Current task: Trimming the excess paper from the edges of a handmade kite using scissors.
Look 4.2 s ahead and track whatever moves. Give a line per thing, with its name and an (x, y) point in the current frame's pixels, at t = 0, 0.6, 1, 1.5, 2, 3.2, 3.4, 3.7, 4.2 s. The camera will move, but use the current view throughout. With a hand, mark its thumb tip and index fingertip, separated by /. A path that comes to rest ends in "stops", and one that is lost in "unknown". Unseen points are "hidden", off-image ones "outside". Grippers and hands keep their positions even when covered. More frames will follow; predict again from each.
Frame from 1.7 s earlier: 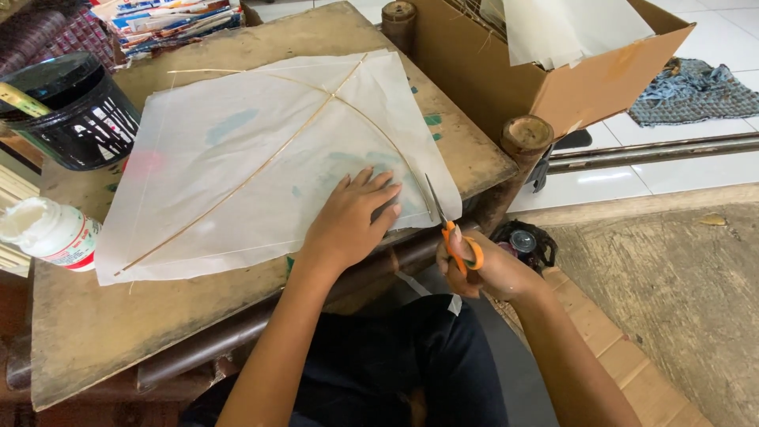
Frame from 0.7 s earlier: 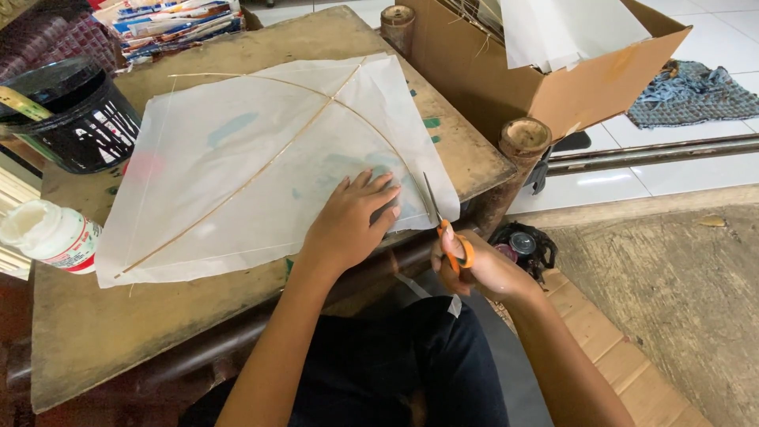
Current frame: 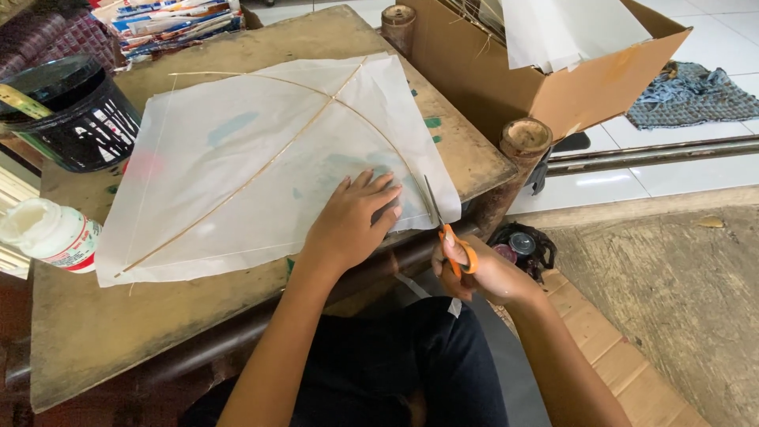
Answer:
right hand: (437, 228)/(457, 290) (436, 232)/(458, 294) (427, 234)/(450, 287) (425, 236)/(436, 284) (434, 234)/(437, 275) (437, 230)/(461, 292) stops

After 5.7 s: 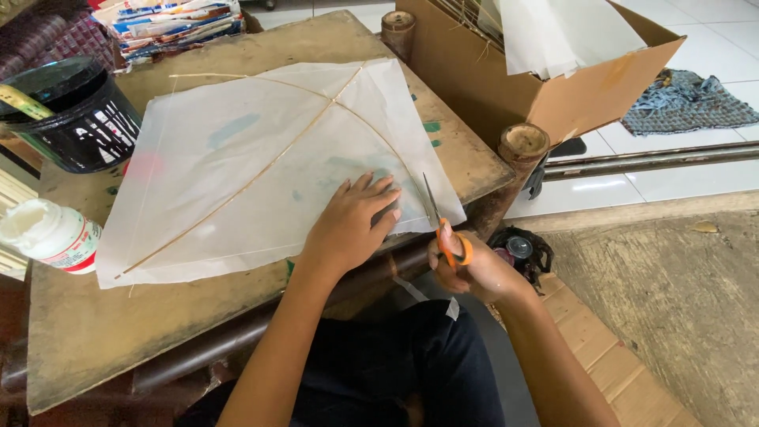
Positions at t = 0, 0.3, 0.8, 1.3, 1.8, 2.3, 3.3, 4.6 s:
orange-handled scissors: (442, 228) (446, 231) (443, 230) (442, 227) (443, 229) (444, 227) (443, 224) (456, 246)
white paper kite with bamboo frame: (282, 166) (283, 166) (282, 165) (282, 166) (283, 166) (283, 166) (282, 167) (295, 151)
right hand: (445, 221)/(438, 268) (448, 223)/(438, 273) (440, 220)/(442, 276) (438, 222)/(438, 270) (440, 227)/(439, 272) (445, 221)/(436, 265) (443, 213)/(438, 263) (458, 242)/(439, 288)

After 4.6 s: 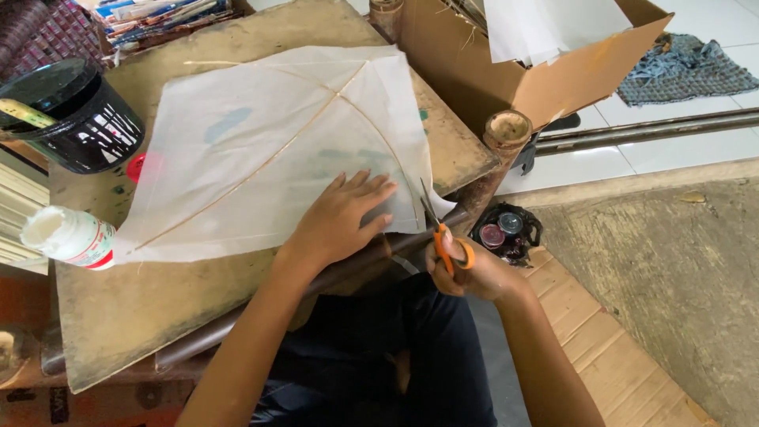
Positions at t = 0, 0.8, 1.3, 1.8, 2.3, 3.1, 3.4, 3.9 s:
orange-handled scissors: (441, 234) (439, 267) (436, 270) (436, 276) (432, 267) (433, 262) (431, 259) (432, 266)
white paper kite with bamboo frame: (288, 151) (307, 154) stops
left hand: (389, 215)/(399, 183) (397, 245)/(405, 207) (421, 225)/(423, 195) (409, 217)/(422, 191) (403, 209)/(410, 184) stops
right hand: (442, 231)/(427, 271) (445, 279)/(423, 308) (440, 280)/(410, 305) (437, 286)/(407, 308) (428, 280)/(407, 296) (427, 275)/(410, 290) (424, 272)/(408, 288) (431, 281)/(407, 300)

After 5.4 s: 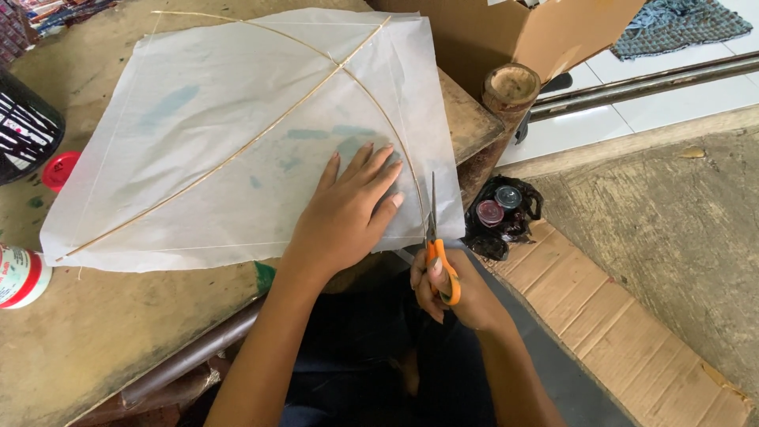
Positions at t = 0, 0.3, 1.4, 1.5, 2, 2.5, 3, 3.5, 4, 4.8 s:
orange-handled scissors: (435, 246) (435, 246) (440, 249) (439, 248) (438, 242) (439, 238) (437, 237) (435, 229) (438, 222) (435, 217)
right hand: (431, 261)/(413, 289) (430, 261)/(411, 290) (443, 261)/(416, 298) (440, 263)/(415, 297) (439, 255)/(417, 285) (439, 247)/(418, 281) (436, 245)/(419, 284) (433, 234)/(418, 274) (438, 224)/(420, 269) (433, 218)/(419, 268)

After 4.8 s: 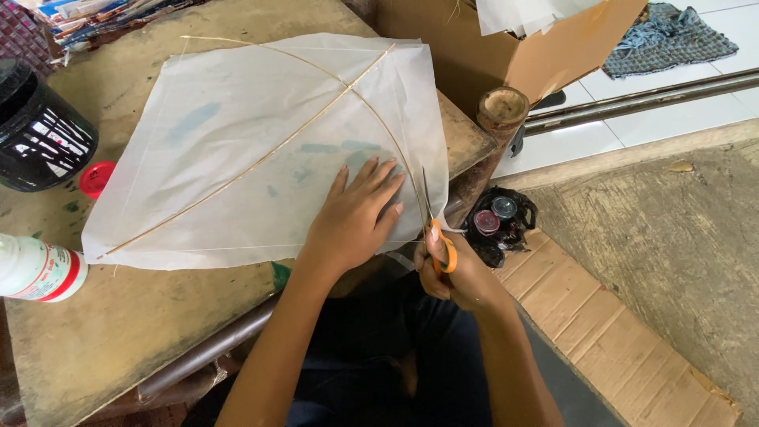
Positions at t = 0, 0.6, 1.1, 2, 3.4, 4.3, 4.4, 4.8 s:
orange-handled scissors: (433, 225) (432, 222) (430, 216) (430, 212) (445, 240) (470, 219) stops
white paper kite with bamboo frame: (288, 151) (288, 152) (288, 152) (288, 152) (281, 176) stops
left hand: (401, 204)/(403, 178) (402, 204)/(403, 177) (402, 204)/(404, 178) (403, 203)/(406, 175) (409, 224)/(402, 198) (418, 208)/(404, 173) (417, 206)/(401, 170) (418, 198)/(398, 166)
right hand: (431, 226)/(419, 271) (428, 224)/(417, 268) (430, 226)/(414, 228) (424, 217)/(414, 243) (449, 241)/(424, 280) (471, 215)/(478, 265) (472, 210)/(475, 265) (472, 213)/(480, 261)

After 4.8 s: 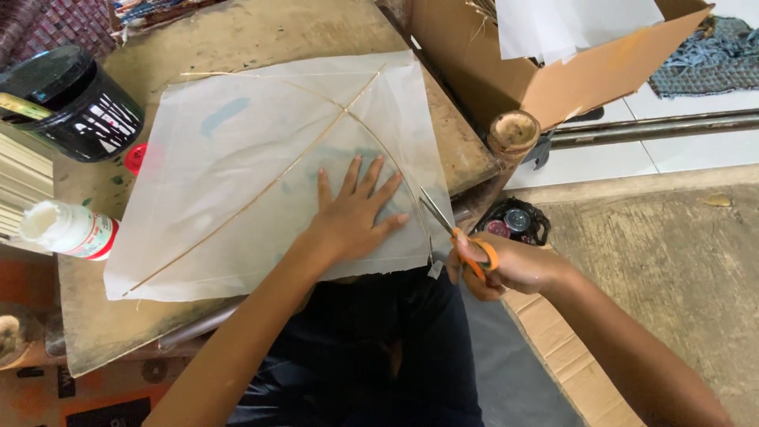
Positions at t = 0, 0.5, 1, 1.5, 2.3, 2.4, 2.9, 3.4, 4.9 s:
orange-handled scissors: (458, 237) (461, 243) (463, 256) (454, 257) (448, 241) (447, 233) (452, 233) (439, 227) (438, 219)
right hand: (454, 234)/(460, 277) (457, 235)/(466, 283) (457, 257)/(477, 300) (447, 259)/(457, 298) (447, 230)/(439, 273) (444, 221)/(439, 266) (459, 209)/(448, 263) (436, 212)/(428, 260) (423, 225)/(444, 262)

